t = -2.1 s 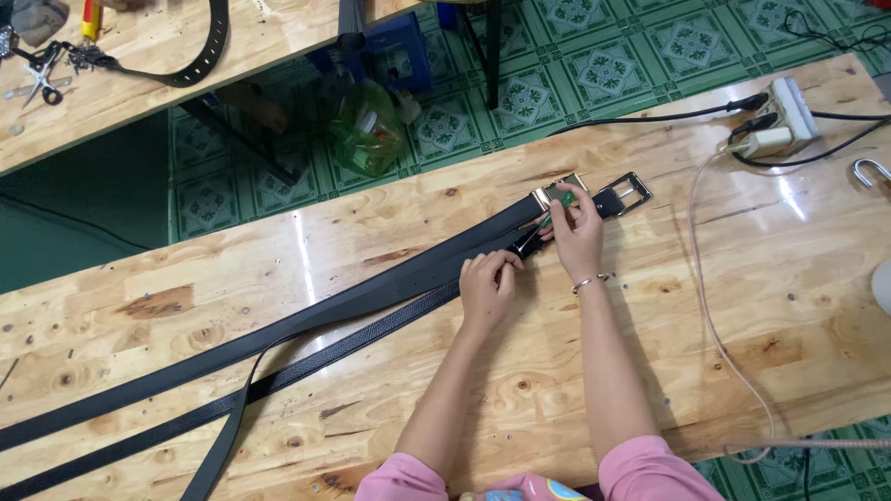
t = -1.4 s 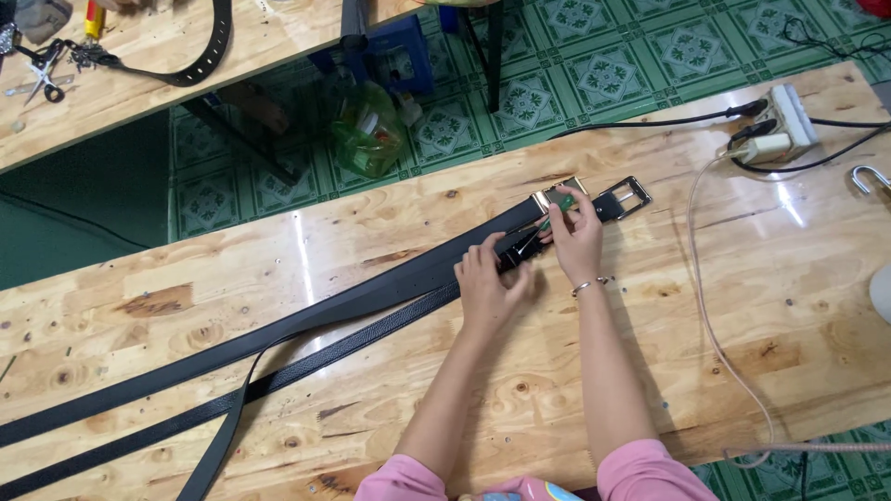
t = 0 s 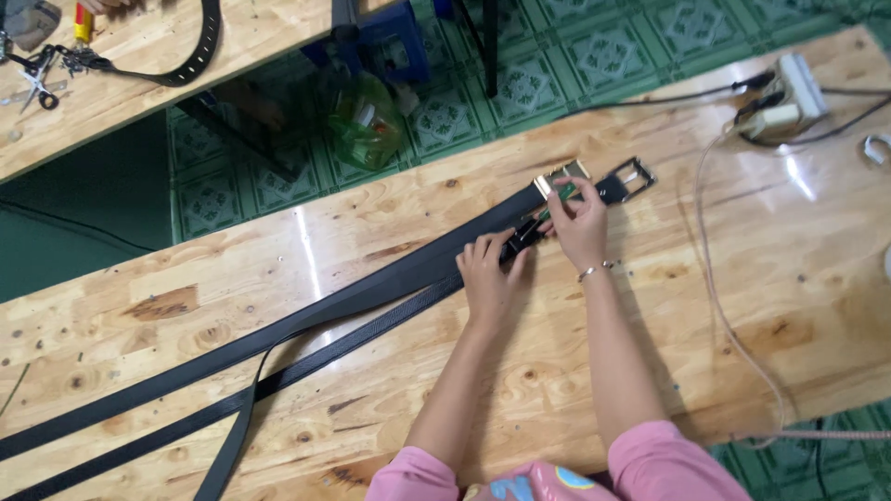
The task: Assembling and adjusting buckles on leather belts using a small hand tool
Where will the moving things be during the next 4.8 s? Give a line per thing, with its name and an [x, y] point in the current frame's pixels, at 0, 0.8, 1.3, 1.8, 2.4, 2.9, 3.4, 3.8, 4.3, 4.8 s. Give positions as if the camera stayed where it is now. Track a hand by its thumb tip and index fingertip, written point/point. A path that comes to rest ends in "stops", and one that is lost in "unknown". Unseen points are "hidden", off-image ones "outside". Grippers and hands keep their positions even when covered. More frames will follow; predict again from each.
green-handled screwdriver: [554, 202] [556, 209] [520, 244] [587, 197] [594, 195] [512, 137] [549, 150] [563, 179] [685, 220] [635, 234]
textured black belt with black buckle: [303, 366] [303, 366] [305, 365] [303, 368] [301, 365] [293, 373] [289, 369] [295, 374] [289, 375] [286, 375]
right hand: [551, 197]/[557, 183] [563, 202]/[561, 185] [511, 234]/[508, 219] [585, 188]/[595, 177] [595, 183]/[597, 179] [502, 146]/[497, 140] [543, 169]/[533, 158] [552, 192]/[565, 184] [669, 223]/[685, 215] [621, 241]/[633, 243]

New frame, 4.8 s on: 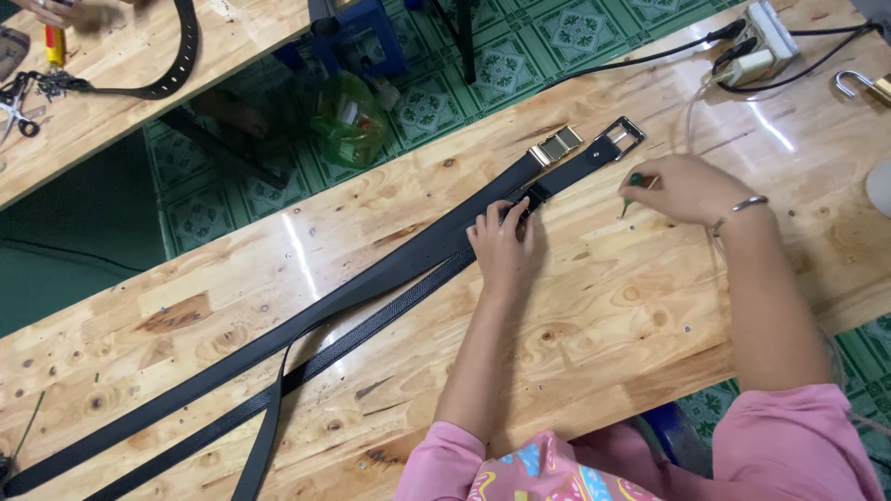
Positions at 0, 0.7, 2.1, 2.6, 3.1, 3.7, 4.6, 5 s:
green-handled screwdriver: [633, 185] [569, 179] [565, 176] [558, 186] [545, 220] [663, 170] [654, 169] [654, 168]
textured black belt with black buckle: [313, 365] [318, 362] [331, 352] stops
left hand: [530, 214]/[524, 199] [528, 217]/[524, 206] [531, 216]/[496, 186] [536, 220]/[512, 191] [533, 222]/[523, 198] [536, 219]/[523, 198] [529, 231]/[535, 211] [528, 230]/[534, 213]
right hand: [621, 193]/[632, 195] [590, 160]/[572, 166] [569, 163]/[564, 168] [559, 174]/[551, 184] [532, 212]/[530, 214] [691, 161]/[664, 163] [681, 158]/[656, 161] [680, 158]/[657, 162]

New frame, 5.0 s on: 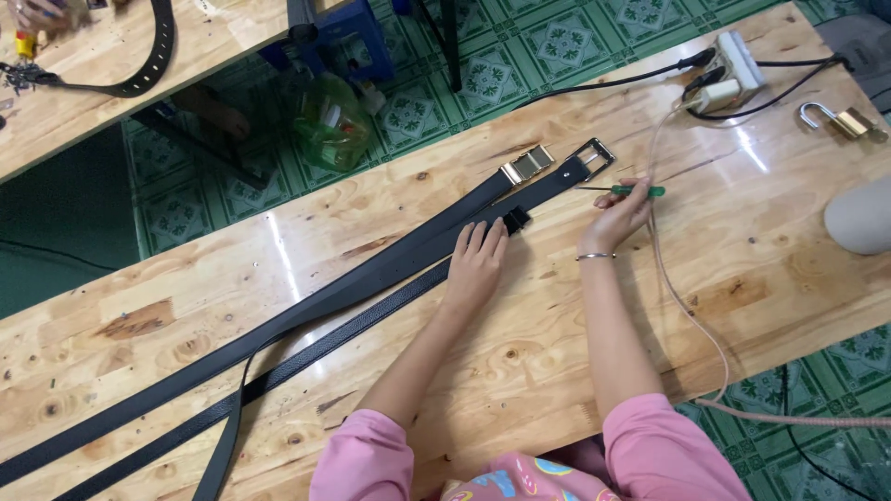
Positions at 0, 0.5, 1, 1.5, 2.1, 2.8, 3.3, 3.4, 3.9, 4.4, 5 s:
green-handled screwdriver: [622, 189] [623, 188] [626, 172] [611, 178] [604, 182] [608, 182] [602, 182] [600, 182] [599, 178] [615, 181] [553, 183]
left hand: [497, 246]/[503, 229] [519, 257]/[526, 242] [549, 272]/[520, 216] [546, 267]/[519, 217] stops
right hand: [647, 181]/[625, 184] [648, 179]/[623, 181] [619, 165]/[625, 164] [610, 169]/[601, 171] [604, 173]/[598, 174] [609, 176]/[602, 168] [606, 175]/[598, 167] [603, 175]/[596, 167] [596, 169]/[593, 169] [609, 167]/[606, 169] [549, 180]/[549, 175]

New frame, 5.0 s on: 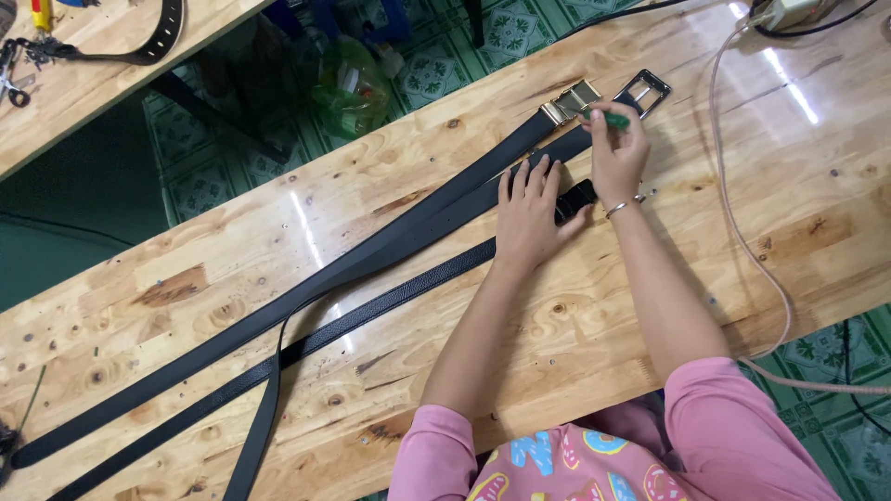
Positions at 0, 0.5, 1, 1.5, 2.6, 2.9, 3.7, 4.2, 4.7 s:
green-handled screwdriver: [601, 116] [601, 116] [664, 103] [598, 132] [535, 185] [539, 188] [549, 174] [540, 180] [551, 192]
left hand: [590, 210]/[558, 164] [560, 136]/[543, 94] [556, 113]/[535, 76] [480, 164]/[440, 145] [497, 162]/[461, 139] [497, 162]/[464, 138] [502, 164]/[468, 137] [505, 166]/[468, 140] [516, 175]/[483, 144]
right hand: [596, 112]/[596, 107] [605, 108]/[601, 108] [683, 97]/[674, 96] [607, 126]/[602, 124] [534, 193]/[538, 184] [536, 193]/[540, 185] [563, 169]/[550, 170] [544, 193]/[533, 173] [554, 176]/[549, 184]

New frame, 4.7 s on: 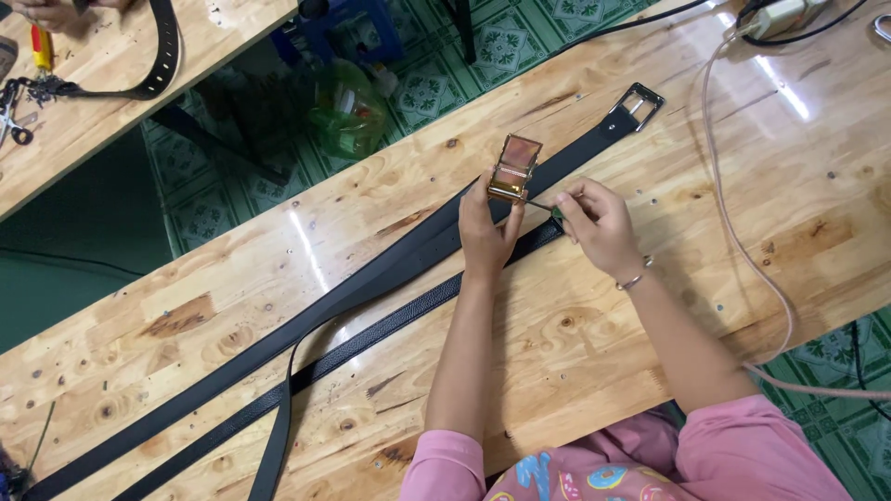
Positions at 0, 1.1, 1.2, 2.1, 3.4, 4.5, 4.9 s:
black belt with gold buckle: [310, 310] [311, 309] [312, 309] [309, 311] [316, 306] [328, 298] [327, 297]
left hand: [520, 195]/[486, 168] [509, 195]/[468, 178] [509, 196]/[473, 176] [520, 197]/[491, 169] [511, 196]/[473, 173] [532, 197]/[509, 174] [529, 200]/[504, 175]
right hand: [557, 195]/[553, 203] [546, 213]/[543, 199] [552, 208]/[548, 194] [546, 193]/[558, 233] [548, 214]/[545, 203] [563, 184]/[549, 223] [555, 193]/[556, 228]

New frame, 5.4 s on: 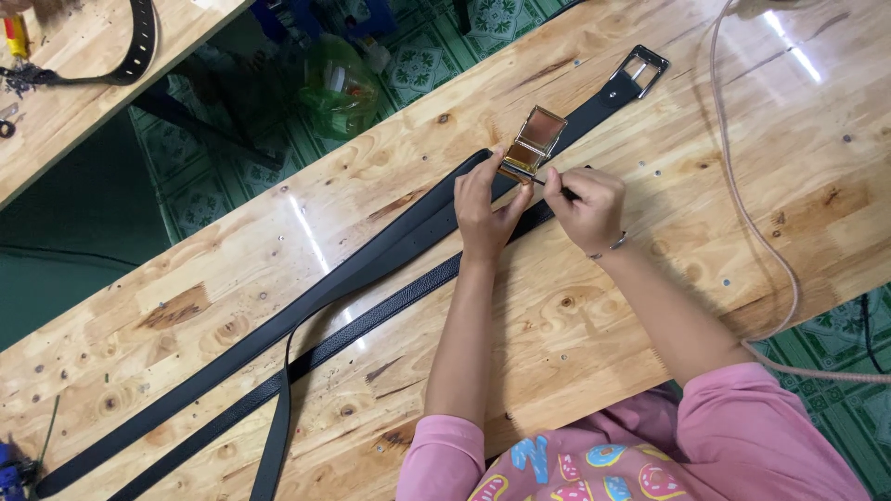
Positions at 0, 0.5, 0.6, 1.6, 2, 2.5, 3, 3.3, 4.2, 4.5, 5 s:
green-handled screwdriver: [547, 185] [549, 186] [548, 185] [546, 186] [545, 185] [566, 174] [585, 168] [589, 165] [607, 145] [619, 137] [651, 119]
left hand: [525, 176]/[499, 152] [537, 179]/[512, 146] [535, 178]/[510, 149] [538, 183]/[518, 152] [538, 185]/[515, 153] [530, 175]/[505, 145] [540, 182]/[520, 148] [544, 182]/[523, 146] [543, 171]/[511, 131] [537, 170]/[512, 133] [523, 167]/[524, 145]
right hand: [550, 167]/[560, 198] [552, 163]/[563, 203] [553, 165]/[565, 203] [552, 171]/[562, 194] [552, 174]/[561, 192] [578, 167]/[573, 194] [524, 188]/[575, 175] [530, 181]/[577, 175] [564, 158]/[597, 157] [564, 126]/[594, 117] [620, 117]/[627, 108]

